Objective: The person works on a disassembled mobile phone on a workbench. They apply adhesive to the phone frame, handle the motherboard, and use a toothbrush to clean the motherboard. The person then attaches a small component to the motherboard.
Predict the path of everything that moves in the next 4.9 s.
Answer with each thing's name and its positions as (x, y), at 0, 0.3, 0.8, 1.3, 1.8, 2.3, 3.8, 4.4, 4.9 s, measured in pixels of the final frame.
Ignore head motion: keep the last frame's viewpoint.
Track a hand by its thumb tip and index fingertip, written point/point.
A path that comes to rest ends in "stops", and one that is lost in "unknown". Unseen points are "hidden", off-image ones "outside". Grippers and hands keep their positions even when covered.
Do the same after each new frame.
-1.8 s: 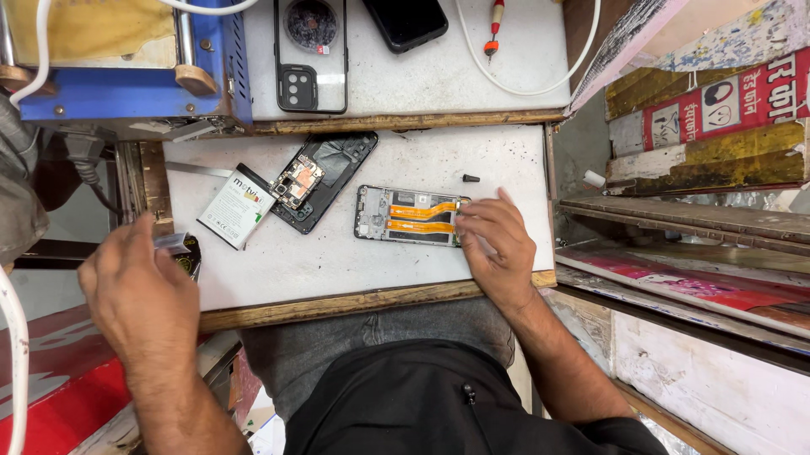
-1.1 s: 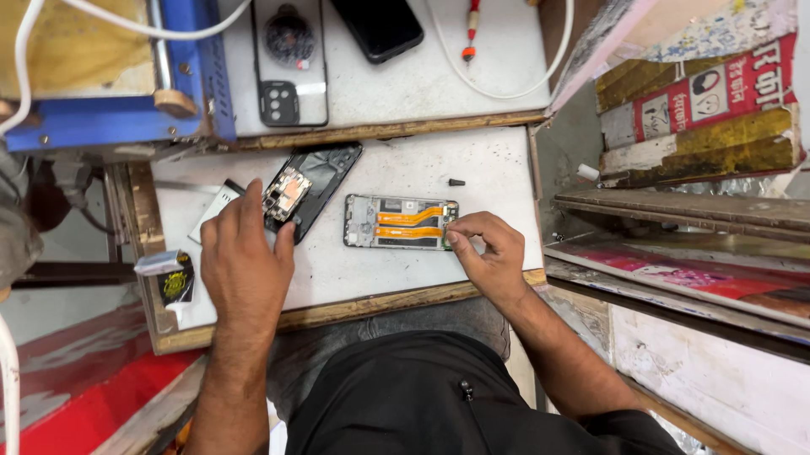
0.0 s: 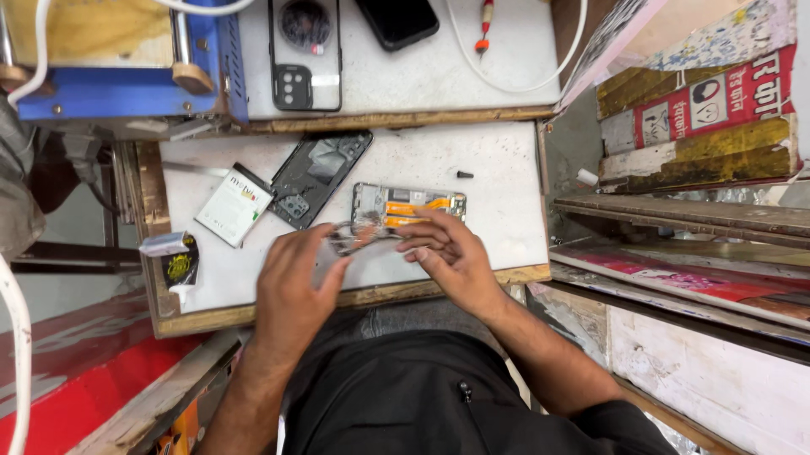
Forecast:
phone motherboard: (364, 236) (389, 232) (384, 232) (340, 201) (331, 192) stops
left hand: (347, 259)/(326, 223) (371, 255)/(360, 217) (359, 234)/(352, 220) (313, 207)/(307, 197) (306, 197)/(302, 191) (304, 197)/(299, 188) (307, 190)/(303, 181) (306, 199)/(300, 189) (310, 199)/(304, 191)
right hand: (418, 250)/(414, 213) (403, 229)/(391, 196) (394, 237)/(388, 198) (349, 201)/(336, 163) (341, 191)/(329, 154) (338, 192)/(328, 154) (343, 191)/(336, 148) stops

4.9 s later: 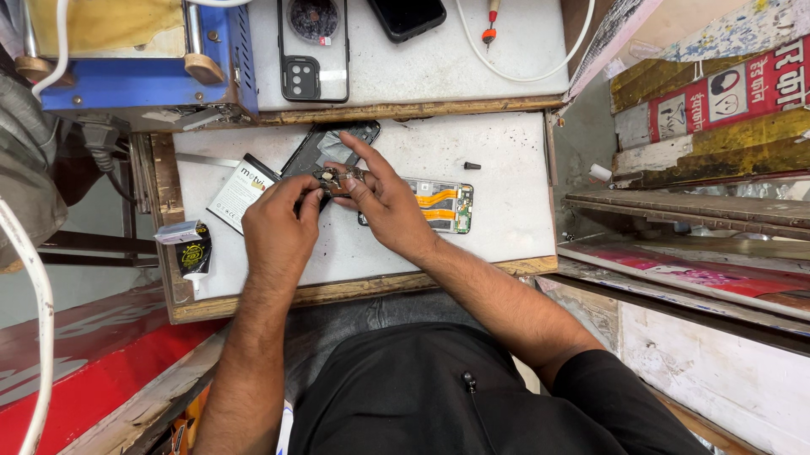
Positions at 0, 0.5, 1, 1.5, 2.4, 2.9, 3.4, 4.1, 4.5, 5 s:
phone motherboard: (340, 181) (344, 174) (347, 174) (346, 170) (344, 169) (349, 215) (351, 240) stops
left hand: (319, 191)/(313, 184) (308, 195)/(302, 188) (329, 197)/(320, 183) (325, 200)/(327, 176) (315, 185)/(309, 182) (327, 223)/(323, 197) (311, 239)/(302, 217) (323, 242)/(319, 233) (340, 248)/(336, 245) (339, 247)/(335, 244)
right hand: (351, 183)/(346, 137) (354, 176)/(355, 131) (358, 173)/(358, 129) (353, 185)/(354, 134) (353, 182)/(355, 131) (385, 167)/(373, 144) (489, 76)/(489, 78) (520, 56)/(521, 36) (500, 40)/(505, 16) (510, 6)/outside

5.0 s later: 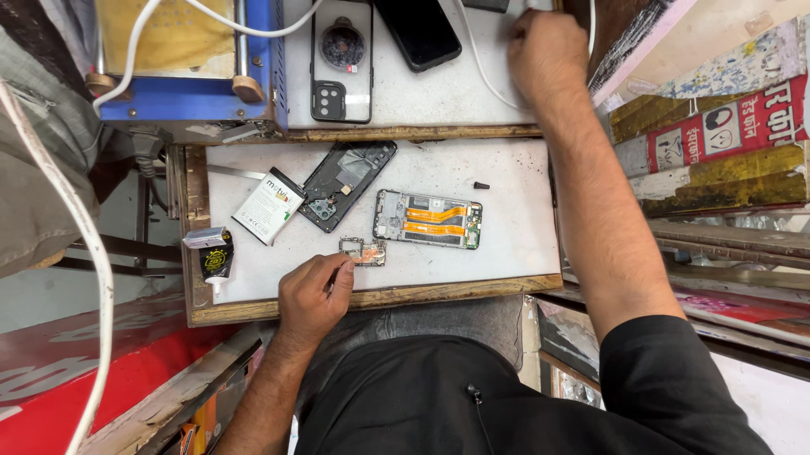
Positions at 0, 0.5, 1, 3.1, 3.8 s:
right hand: (517, 43)/(518, 31) (485, 29)/(466, 1) (491, 30)/(490, 23) outside outside

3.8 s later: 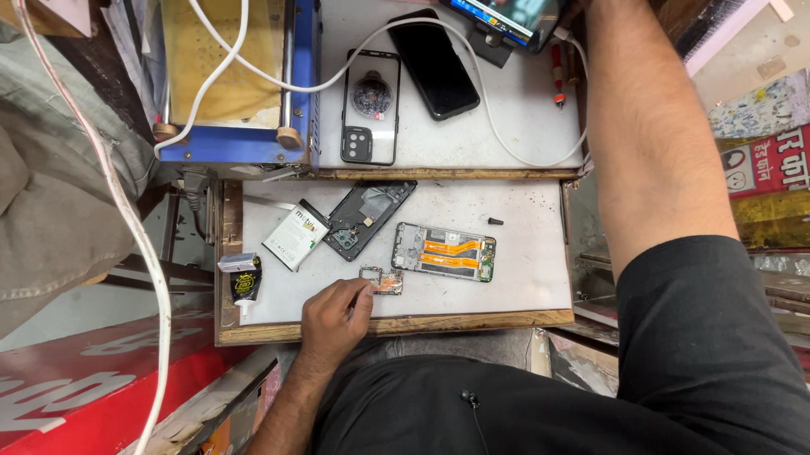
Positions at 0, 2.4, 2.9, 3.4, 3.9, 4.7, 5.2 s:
phone motherboard: (381, 282) (381, 282) (381, 282) (381, 282) (382, 279) (427, 224) (443, 211)
white toothbrush: hidden (413, 149) (350, 313) (360, 304) (375, 272) (423, 214) (401, 230)
smartphone with lit screen: (506, 16) (506, 16) (506, 16) (494, 8) (522, 39) stops
left hand: (368, 287)/(366, 283) (369, 288)/(354, 272) (359, 310)/(355, 300) (365, 306)/(362, 298) (370, 293)/(358, 258) (402, 245)/(388, 209) (382, 272)/(388, 231)
right hand: (496, 17)/(499, 24) (429, 209)/(424, 209) (489, 79)/(501, 20) (509, 52)/outside (504, 63)/(516, 6) (449, 170)/(397, 182) (451, 175)/(421, 165)

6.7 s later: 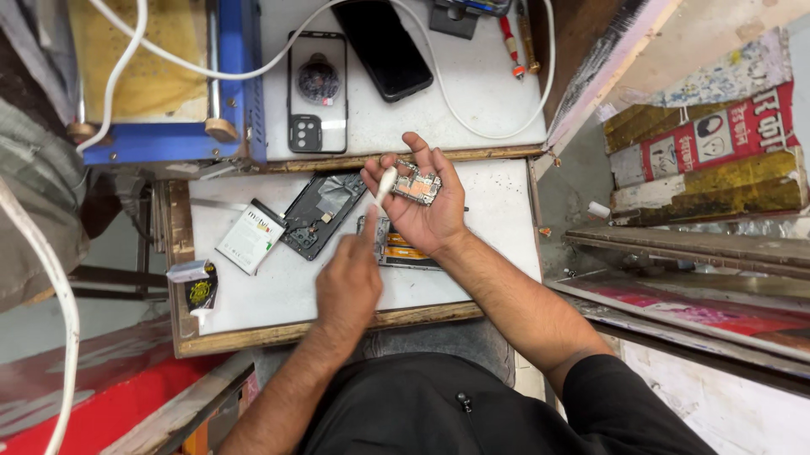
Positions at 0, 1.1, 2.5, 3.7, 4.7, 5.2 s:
phone motherboard: (415, 185) (414, 187) (416, 188) (406, 185) (397, 197) (398, 196)
white toothbrush: (377, 205) (389, 206) (382, 202) (374, 193) (393, 181) (370, 153)
left hand: (382, 260)/(389, 218) (393, 261)/(398, 217) (371, 253)/(374, 207) (368, 251)/(371, 205) (398, 195)/(390, 178) (370, 193)/(359, 167)
right hand: (433, 148)/(407, 139) (441, 147)/(408, 148) (447, 145)/(406, 136) (427, 144)/(389, 132) (436, 145)/(396, 147) (448, 145)/(399, 133)

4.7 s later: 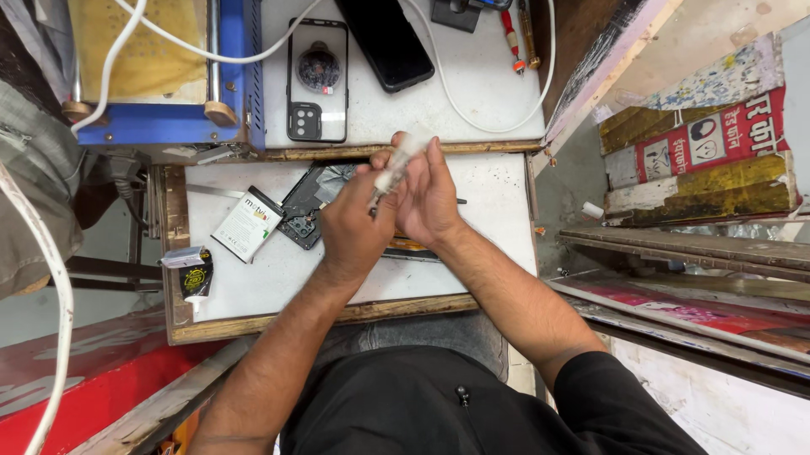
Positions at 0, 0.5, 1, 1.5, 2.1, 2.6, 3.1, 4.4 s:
white toothbrush: (391, 173) (369, 144) (381, 219) (385, 223) (388, 231) (390, 232) (368, 211) (390, 228)
left hand: (395, 187)/(388, 170) (368, 185)/(357, 158) (357, 255)/(372, 217) (359, 252)/(376, 212) (354, 255)/(373, 221) (358, 255)/(376, 218) (352, 252)/(368, 216) (356, 250)/(375, 214)
right hand: (434, 139)/(395, 139) (447, 139)/(398, 126) (449, 136)/(406, 121) (448, 134)/(402, 126) (446, 134)/(398, 128) (448, 135)/(398, 129) (446, 132)/(397, 127) (452, 133)/(403, 128)

